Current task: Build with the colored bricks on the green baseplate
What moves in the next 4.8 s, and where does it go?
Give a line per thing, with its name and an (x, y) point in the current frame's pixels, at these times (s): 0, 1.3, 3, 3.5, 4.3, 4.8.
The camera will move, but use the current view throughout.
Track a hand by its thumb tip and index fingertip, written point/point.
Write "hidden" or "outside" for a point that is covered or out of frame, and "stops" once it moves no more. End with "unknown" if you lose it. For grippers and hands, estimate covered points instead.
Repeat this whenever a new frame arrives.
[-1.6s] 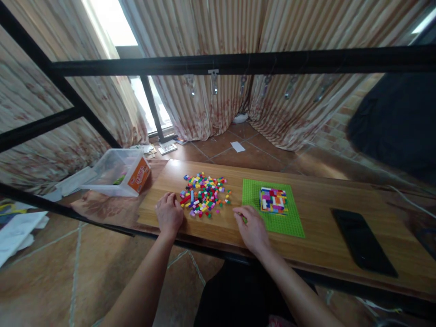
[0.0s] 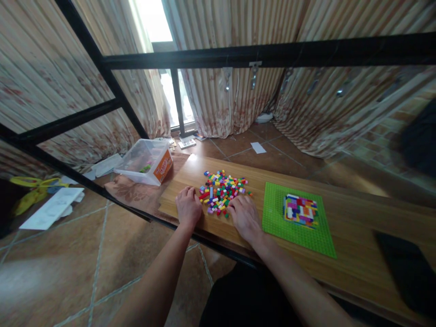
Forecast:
small pink brick: hidden (240, 205) (292, 206) (293, 208) (295, 206) hidden
right hand: (229, 207)/(228, 209) (245, 206)/(238, 205) (293, 206)/(292, 204) (295, 208)/(291, 205) (296, 204)/(295, 201) (315, 205)/(310, 201)

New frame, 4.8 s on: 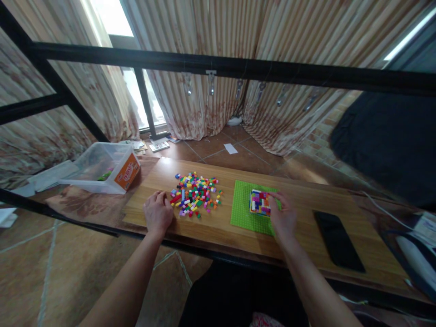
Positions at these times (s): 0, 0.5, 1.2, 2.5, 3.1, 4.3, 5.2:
small orange brick: hidden hidden (207, 190) (239, 231) (258, 240) (275, 204) (271, 201)
left hand: (166, 199)/(167, 193) (166, 199)/(167, 194) (166, 200)/(167, 195) (241, 233)/(240, 238) (260, 236)/(253, 245) (227, 220)/(223, 223) (226, 220)/(223, 224)
right hand: (271, 197)/(268, 194) (230, 226)/(224, 222) (209, 194)/(205, 197) (240, 234)/(238, 234) (260, 240)/(255, 239) (276, 205)/(274, 204) (272, 200)/(273, 205)

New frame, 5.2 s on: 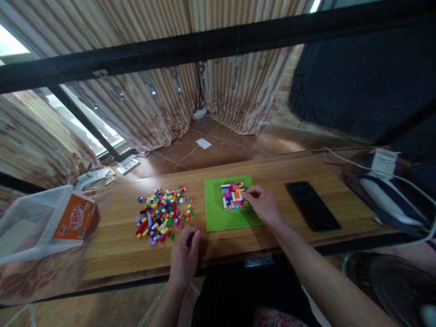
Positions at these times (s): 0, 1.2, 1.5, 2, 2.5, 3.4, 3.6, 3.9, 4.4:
small lilac brick: hidden (231, 253) (235, 249) (243, 224) (230, 199) (229, 203) (228, 202) hidden hidden
small light purple brick: hidden hidden hidden (210, 237) hidden hidden hidden (202, 234) (224, 245)
left hand: (200, 234)/(199, 237) (233, 258)/(236, 253) (235, 254)/(237, 250) (212, 240)/(215, 237) (199, 236)/(202, 233) (199, 237)/(203, 234) (199, 237)/(203, 233) (202, 237)/(207, 234) (225, 252)/(228, 236)
right hand: (241, 193)/(245, 196) (233, 256)/(230, 254) (237, 254)/(237, 252) (247, 227)/(239, 226) (232, 200)/(228, 202) (231, 201)/(229, 203) (230, 199)/(228, 202) (236, 211)/(231, 207) (227, 249)/(222, 251)

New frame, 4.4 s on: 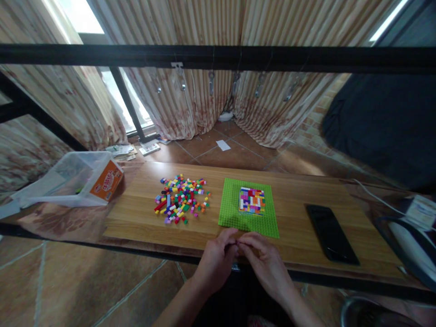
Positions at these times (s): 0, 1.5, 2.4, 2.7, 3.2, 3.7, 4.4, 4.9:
small light purple brick: (237, 242) (250, 203) (251, 202) (253, 198) hidden hidden hidden hidden
small pink-purple brick: (196, 215) (196, 215) (196, 215) (196, 215) (196, 215) (195, 217) (247, 201) (245, 202)
left hand: (237, 248)/(242, 235) (211, 232)/(215, 227) (211, 232)/(216, 227) (211, 233)/(215, 230) (168, 237)/(172, 231) (155, 211)/(157, 204) stops
right hand: (240, 245)/(234, 246) (250, 202)/(252, 202) (252, 200)/(252, 200) (255, 199)/(253, 199) (221, 227)/(217, 227) (195, 218)/(194, 221) (248, 201)/(248, 202) (246, 200)/(245, 201)

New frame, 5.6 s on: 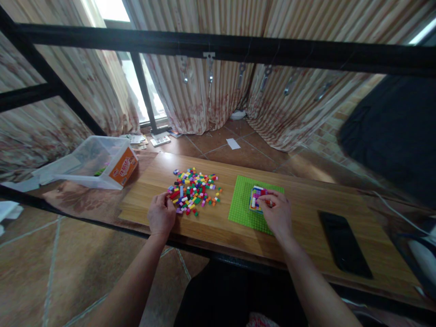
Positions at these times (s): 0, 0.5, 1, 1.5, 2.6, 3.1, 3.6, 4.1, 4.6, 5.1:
small green brick: (196, 213) (196, 213) (196, 213) (196, 214) (260, 203) (257, 204) (260, 201) (259, 201) (257, 201) hidden
right hand: (259, 199)/(258, 200) (260, 199)/(258, 200) (250, 216)/(247, 215) (194, 217)/(196, 215) (262, 204)/(256, 200) (258, 205)/(254, 207) (262, 203)/(259, 201) (261, 199)/(261, 201) stops

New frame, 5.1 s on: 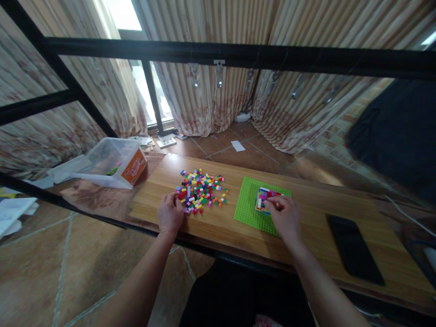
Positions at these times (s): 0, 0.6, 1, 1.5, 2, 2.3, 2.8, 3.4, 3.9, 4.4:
small teal-green brick: (217, 202) (217, 202) (219, 204) (257, 211) (264, 203) (262, 202) (269, 202) (266, 203) hidden hidden
right hand: (267, 200)/(267, 201) (224, 209)/(220, 207) (219, 205)/(217, 207) (259, 214)/(253, 214) (267, 205)/(260, 197) (265, 206)/(258, 195) (271, 202)/(272, 195) (266, 201)/(270, 195) (266, 206)/(264, 200) (229, 191)/(227, 191)

